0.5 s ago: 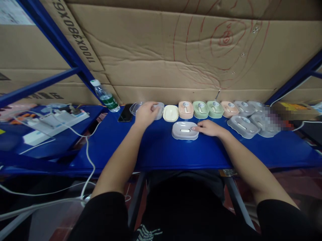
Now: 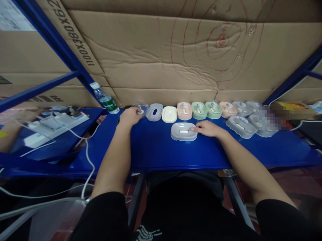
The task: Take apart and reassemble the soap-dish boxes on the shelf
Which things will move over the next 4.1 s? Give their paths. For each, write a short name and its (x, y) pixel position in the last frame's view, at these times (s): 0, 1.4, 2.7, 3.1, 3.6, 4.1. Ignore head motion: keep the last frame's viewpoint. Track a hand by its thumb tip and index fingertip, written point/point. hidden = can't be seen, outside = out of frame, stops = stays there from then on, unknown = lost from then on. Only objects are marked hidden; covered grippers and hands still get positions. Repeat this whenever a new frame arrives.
clear soap-dish lid: (140, 109) (181, 120) (181, 126) (182, 128) (182, 128) (185, 128)
left hand: (143, 117)/(141, 113) (176, 117)/(176, 113) (181, 129)/(179, 121) (180, 131)/(180, 128) stops
right hand: (190, 129)/(201, 132) (194, 119)/(198, 124) (192, 121)/(199, 131) (192, 123)/(200, 132) (191, 125)/(200, 133) (193, 121)/(202, 128)

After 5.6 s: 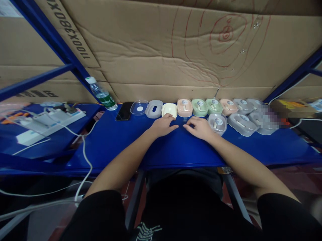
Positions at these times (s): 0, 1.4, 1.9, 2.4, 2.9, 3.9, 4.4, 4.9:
gray slotted soap-dish tray: (154, 109) (154, 109) (154, 109) (154, 109) (155, 108) (178, 113) (178, 123) (178, 128)
cream soap-dish base: (170, 110) (176, 115) (180, 127) (178, 131) stops
left hand: (178, 126)/(176, 121) (171, 117)/(174, 116) (170, 116)/(176, 117) (171, 125)/(170, 125) (158, 118)/(155, 117) (169, 108)/(171, 110) (171, 118)/(168, 125) (173, 124)/(167, 126)
right hand: (185, 125)/(187, 127) (190, 119)/(191, 115) (187, 121)/(194, 129) (187, 124)/(194, 130) (188, 124)/(192, 127) (191, 118)/(193, 124) (188, 123)/(193, 130) (186, 127)/(196, 132)

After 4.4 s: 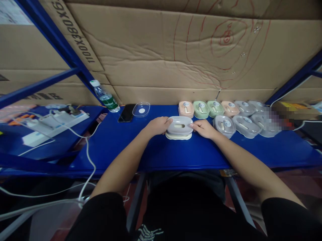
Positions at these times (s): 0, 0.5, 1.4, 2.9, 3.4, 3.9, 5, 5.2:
gray slotted soap-dish tray: (180, 125) (179, 129) (179, 128) (180, 130) (180, 130) (180, 130) (208, 125) (213, 125)
clear soap-dish lid: (141, 110) (141, 110) (141, 110) (181, 122) (180, 126) (180, 125) (207, 121) (212, 121)
left hand: (173, 120)/(169, 127) (175, 126)/(169, 128) (168, 115)/(162, 116) (177, 120)/(174, 110) (178, 123)/(171, 124) (177, 123)/(170, 125) (190, 139)/(185, 138) (186, 136)/(184, 132)
right hand: (189, 125)/(195, 132) (187, 129)/(198, 134) (187, 125)/(196, 133) (193, 118)/(195, 128) (189, 122)/(195, 129) (189, 123)/(195, 129) (184, 129)/(182, 123) (188, 130)/(186, 126)

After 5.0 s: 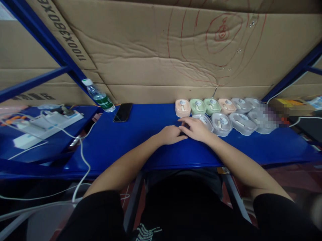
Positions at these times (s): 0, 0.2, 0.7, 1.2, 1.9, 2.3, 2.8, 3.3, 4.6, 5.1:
gray slotted soap-dish tray: (204, 123) (210, 123) (210, 124) (210, 124) (210, 124) (206, 130) (188, 127) (184, 130) stops
clear soap-dish lid: (203, 119) (209, 120) (211, 121) (211, 121) (211, 121) (206, 124) (188, 123) (181, 118) (151, 109) (142, 108)
left hand: (187, 137)/(182, 136) (183, 135)/(181, 131) (180, 133)/(179, 127) (178, 133)/(177, 124) (178, 133)/(176, 124) (178, 133)/(176, 124) (182, 136)/(180, 114) (177, 127)/(177, 112) (148, 113)/(145, 110) (148, 114)/(140, 117)
right hand: (181, 127)/(178, 122) (185, 129)/(183, 124) (183, 135)/(182, 131) (177, 138)/(176, 132) (179, 135)/(177, 126) (194, 122)/(199, 112) (189, 137)/(186, 116) (184, 133)/(185, 109) (185, 131)/(182, 119) (187, 140)/(182, 119)

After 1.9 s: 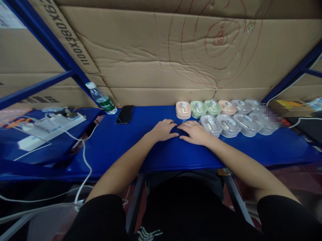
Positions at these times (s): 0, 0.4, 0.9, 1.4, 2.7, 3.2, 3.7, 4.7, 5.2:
gray slotted soap-dish tray: (211, 125) (207, 131) (188, 128) (185, 132) (184, 130) (183, 130) (184, 130) (181, 127) (185, 121)
clear soap-dish lid: (211, 122) (206, 125) (189, 124) (181, 119) (152, 110) (144, 110) (140, 110) stops
left hand: (179, 134)/(177, 125) (179, 135)/(177, 125) (183, 137)/(181, 116) (178, 129)/(178, 113) (149, 115)/(147, 111) (149, 116)/(142, 118) (148, 115)/(138, 115) (175, 136)/(178, 114) (173, 124)/(177, 115)
right hand: (180, 136)/(178, 127) (195, 123)/(200, 113) (189, 138)/(187, 117) (185, 134)/(185, 110) (186, 132)/(183, 120) (188, 141)/(183, 121) (189, 142)/(183, 121) (184, 136)/(181, 123) (190, 121)/(189, 116)

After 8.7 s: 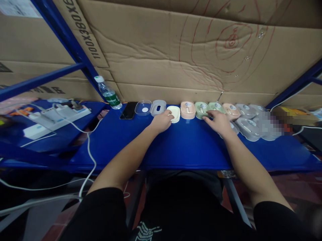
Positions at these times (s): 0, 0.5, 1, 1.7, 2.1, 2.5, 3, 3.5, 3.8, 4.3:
gray slotted soap-dish tray: (233, 129) (217, 132) (208, 131) (193, 128) (191, 129) (191, 128) (191, 127) (191, 126) stops
clear soap-dish lid: (232, 125) (216, 126) (208, 125) (194, 122) (192, 121) (157, 90) (144, 105) (148, 105) (143, 105) (143, 105)
left hand: (171, 121)/(173, 119) (170, 118)/(168, 116) (174, 118)/(170, 119) (189, 132)/(187, 113) (190, 123)/(187, 123) (154, 105)/(155, 103) (146, 114)/(142, 112) (155, 107)/(152, 104) (185, 132)/(185, 113) (185, 134)/(188, 115)
right hand: (204, 117)/(206, 113) (206, 118)/(209, 113) (199, 126)/(198, 114) (194, 135)/(194, 112) (190, 134)/(192, 111) (195, 123)/(201, 103) (193, 131)/(190, 117) (192, 137)/(190, 117) (192, 135)/(192, 119) (192, 133)/(196, 123)

